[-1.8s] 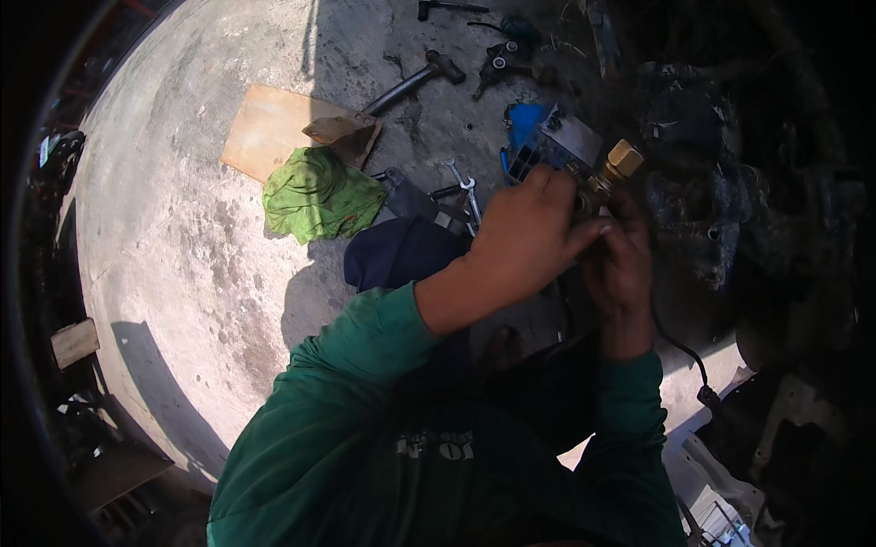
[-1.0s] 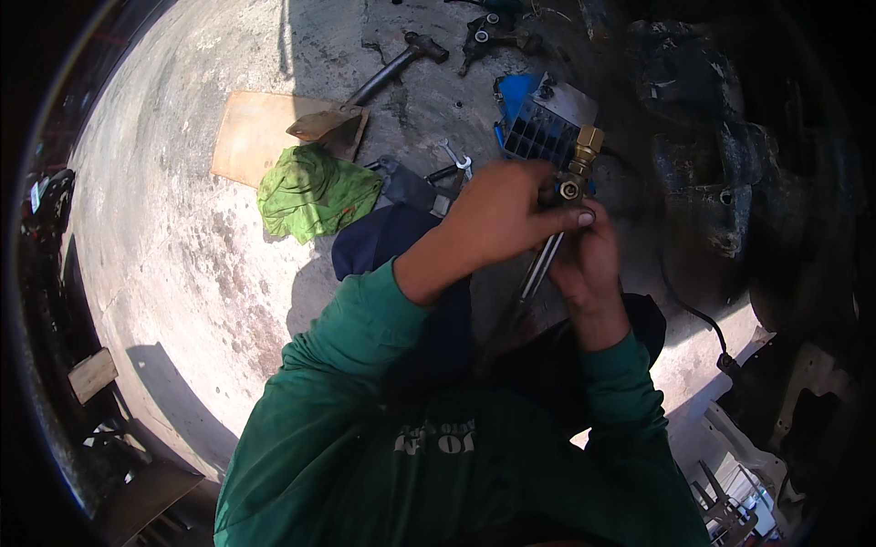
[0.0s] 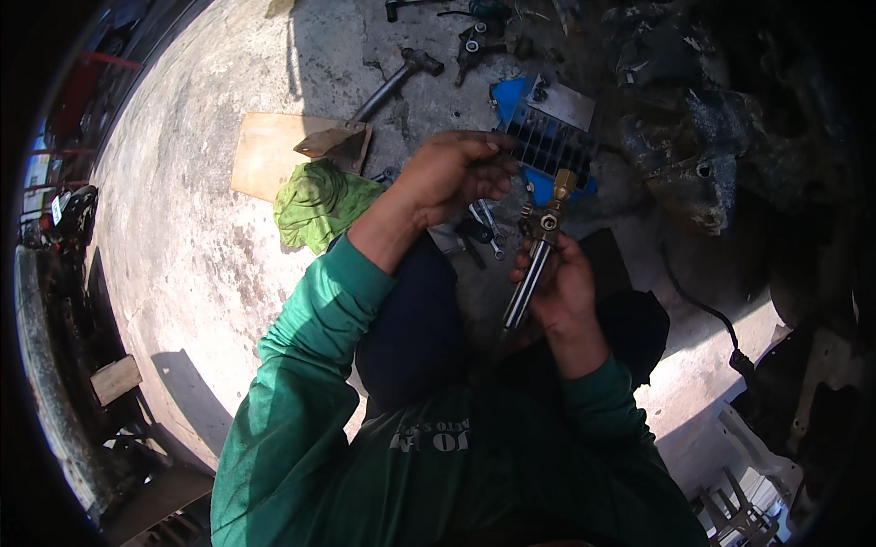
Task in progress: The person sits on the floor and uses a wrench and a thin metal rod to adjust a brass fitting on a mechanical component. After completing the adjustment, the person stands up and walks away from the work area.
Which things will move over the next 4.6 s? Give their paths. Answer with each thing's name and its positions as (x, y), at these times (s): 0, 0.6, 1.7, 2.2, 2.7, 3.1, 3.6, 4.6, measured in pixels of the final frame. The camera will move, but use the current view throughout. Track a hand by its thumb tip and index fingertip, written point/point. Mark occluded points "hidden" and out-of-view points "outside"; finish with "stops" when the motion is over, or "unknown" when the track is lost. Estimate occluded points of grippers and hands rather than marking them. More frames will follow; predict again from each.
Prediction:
brass and steel cutting torch: (534, 267) (571, 246) (553, 257) (550, 247) (562, 249) (563, 255) (540, 269) (530, 261)
left hand: (493, 144)/(514, 145) (542, 7)/outside (388, 108)/(382, 88) (186, 250)/(170, 164) (190, 545)/(142, 532) (319, 301)/(324, 289) (498, 202)/(508, 194) (519, 226)/(524, 211)
right hand: (558, 232)/(538, 229) (588, 201)/(567, 202) (577, 207)/(555, 207) (576, 213)/(554, 210) (590, 218)/(566, 215) (592, 219)/(565, 216) (572, 227)/(542, 223) (559, 228)/(531, 224)

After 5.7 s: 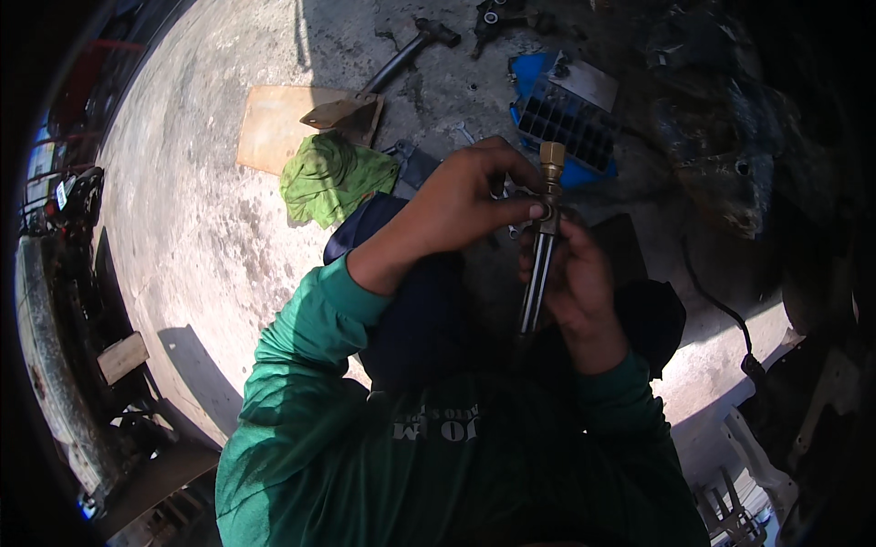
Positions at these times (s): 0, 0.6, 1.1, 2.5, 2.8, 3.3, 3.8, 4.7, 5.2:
brass and steel cutting torch: (542, 253) (544, 249) (544, 251) (542, 257) (541, 258) (542, 254) (541, 255) (534, 243) (528, 223)
left hand: (534, 208)/(534, 189) (540, 206)/(537, 192) (542, 210)/(535, 199) (541, 206)/(534, 198) (542, 205)/(531, 198) (539, 199)/(534, 190) (536, 204)/(528, 191) (526, 229)/(539, 219) (528, 236)/(530, 232)
right hand: (567, 219)/(541, 213) (569, 211)/(547, 204) (568, 214)/(546, 207) (542, 223)/(545, 207) (541, 222)/(544, 206) (543, 218)/(545, 201) (537, 219)/(540, 202) (544, 212)/(544, 172) (556, 206)/(534, 178)

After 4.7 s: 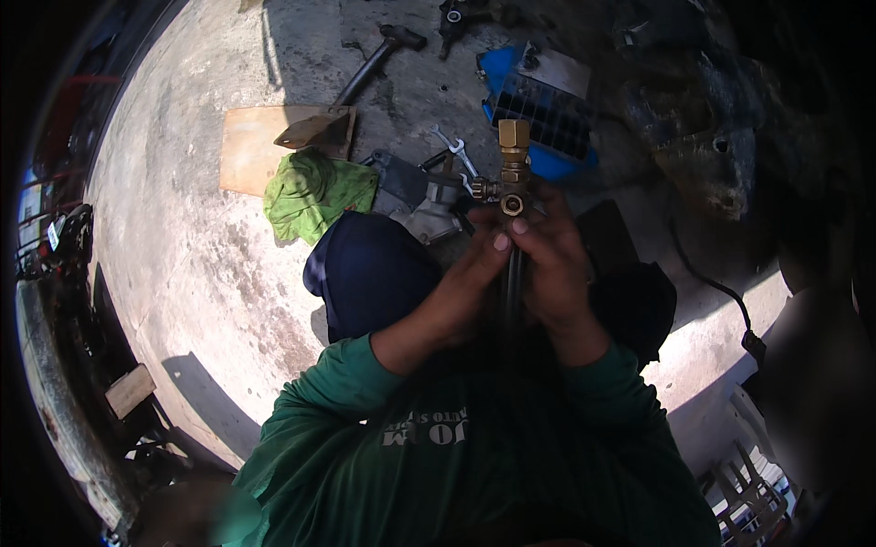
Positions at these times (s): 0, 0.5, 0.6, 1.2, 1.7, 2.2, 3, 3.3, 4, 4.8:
brass and steel cutting torch: (513, 246) (505, 227) (498, 224) (415, 236) (338, 178) (349, 129) (462, 124) (476, 131) stops
small brass valve cap: hidden hidden hidden hidden hidden hidden (497, 50) (499, 62) (480, 72) (476, 73)
left hand: (503, 233)/(518, 219) (507, 239)/(510, 234) (500, 239)/(504, 234) (406, 224)/(422, 211) (307, 128)/(352, 128) (330, 86)/(372, 98) (464, 81)/(479, 100) (483, 92)/(491, 107) (479, 105)/(481, 104) (478, 102)/(477, 98)
right hand: (519, 214)/(517, 172) (530, 207)/(507, 180) (527, 204)/(507, 180) (599, 230)/(593, 213) (472, 114)/(467, 101) (450, 85)/(445, 82) (502, 45)/(504, 52) (509, 57)/(509, 54) (489, 67)/(485, 59) (487, 80)/(482, 61)

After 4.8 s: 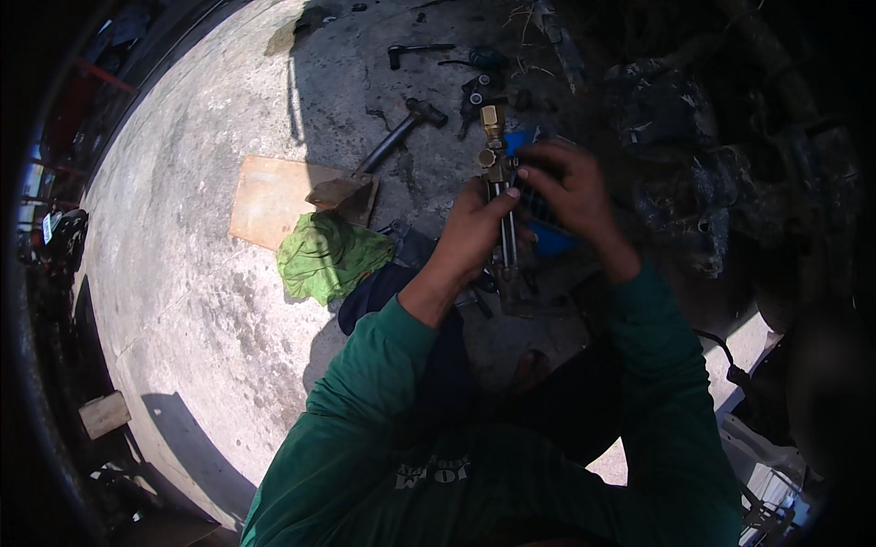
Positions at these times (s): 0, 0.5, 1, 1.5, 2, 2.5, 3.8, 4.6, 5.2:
brass and steel cutting torch: (505, 212) (501, 211) (500, 215) (497, 217) (499, 219) (498, 220) (494, 212) (482, 210) (474, 186)
small brass valve cap: (515, 164) (512, 169) (513, 172) (511, 175) (512, 171) (511, 173) (511, 168) (502, 166) (474, 163)
left hand: (515, 190)/(509, 185) (496, 171)/(505, 175) (496, 175)/(506, 180) (499, 175)/(503, 177) (500, 176)/(506, 178) (500, 179)/(505, 181) (500, 173)/(501, 176) (488, 174)/(494, 177) (471, 169)/(464, 159)
right hand: (524, 171)/(520, 154) (525, 179)/(520, 162) (522, 180)/(523, 167) (515, 180)/(523, 179) (518, 172)/(520, 190) (515, 173)/(522, 191) (518, 160)/(520, 189) (503, 181)/(519, 175) (493, 151)/(491, 183)

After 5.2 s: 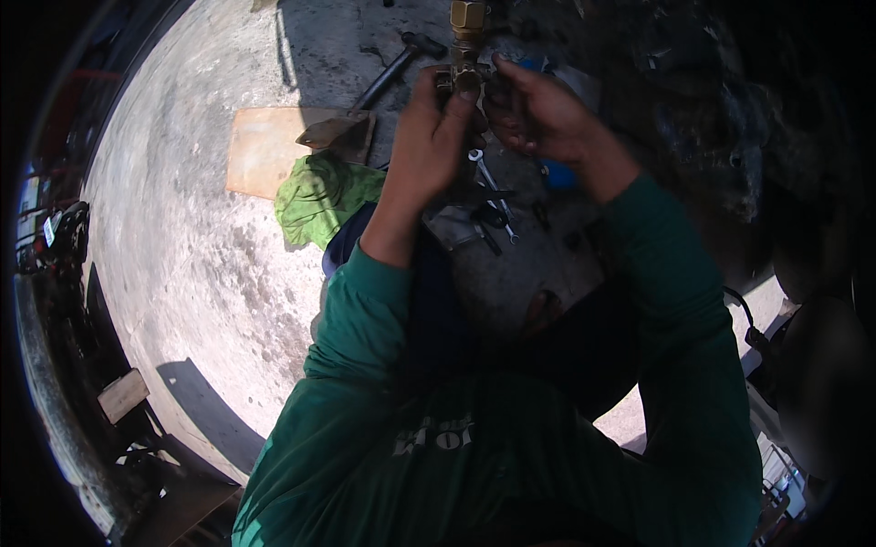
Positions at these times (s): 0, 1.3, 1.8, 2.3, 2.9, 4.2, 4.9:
brass and steel cutting torch: (469, 107) (443, 122) (458, 124) (455, 126) (458, 121) (465, 134) (431, 133)
large open-end wrench: hidden (539, 108) (508, 125) (522, 113) (530, 121) (513, 135) (473, 148)
small brass valve cap: (468, 82) (449, 69) (473, 74) (470, 81) (472, 75) (481, 89) hidden
left hand: (464, 87)/(457, 80) (417, 65)/(468, 89) (437, 72)/(475, 96) (440, 73)/(476, 101) (444, 70)/(472, 98) (458, 81)/(482, 111) (421, 75)/(444, 112)
right hand: (491, 72)/(490, 106) (564, 126)/(558, 113) (518, 140)/(510, 147) (533, 114)/(540, 127) (529, 117)/(512, 119) (505, 129)/(492, 117) (491, 154)/(490, 190)

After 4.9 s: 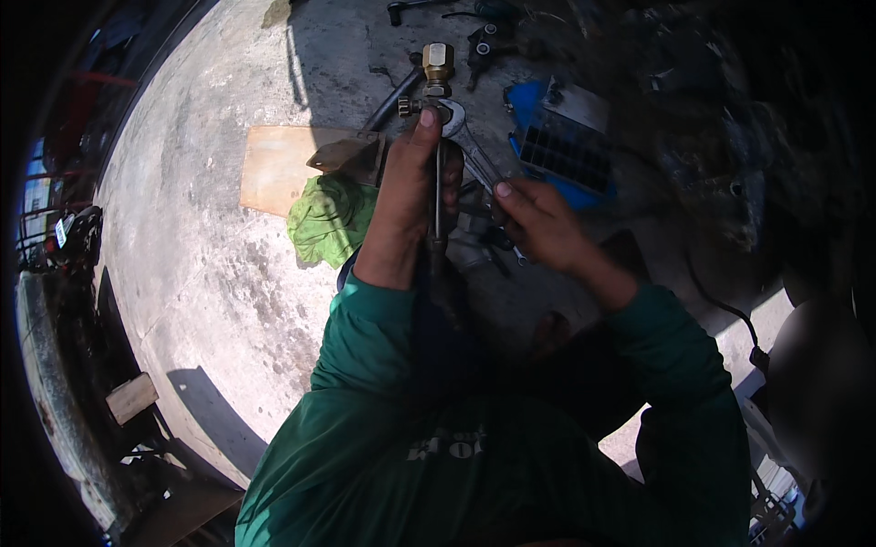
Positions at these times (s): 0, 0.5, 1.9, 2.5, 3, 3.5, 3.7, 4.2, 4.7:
brass and steel cutting torch: (438, 164) (445, 165) (400, 385) (193, 394) hidden hidden hidden hidden hidden
large open-end wrench: (483, 171) (482, 168) hidden hidden (612, 334) (612, 334) (612, 334) hidden hidden
left hand: (427, 108)/(450, 142) (427, 103)/(450, 151) (368, 356)/(391, 365) (183, 425)/(204, 356) unknown
right hand: (497, 184)/(496, 219) (484, 176)/(483, 218) (539, 472)/(514, 436) (207, 499)/(220, 415) unknown

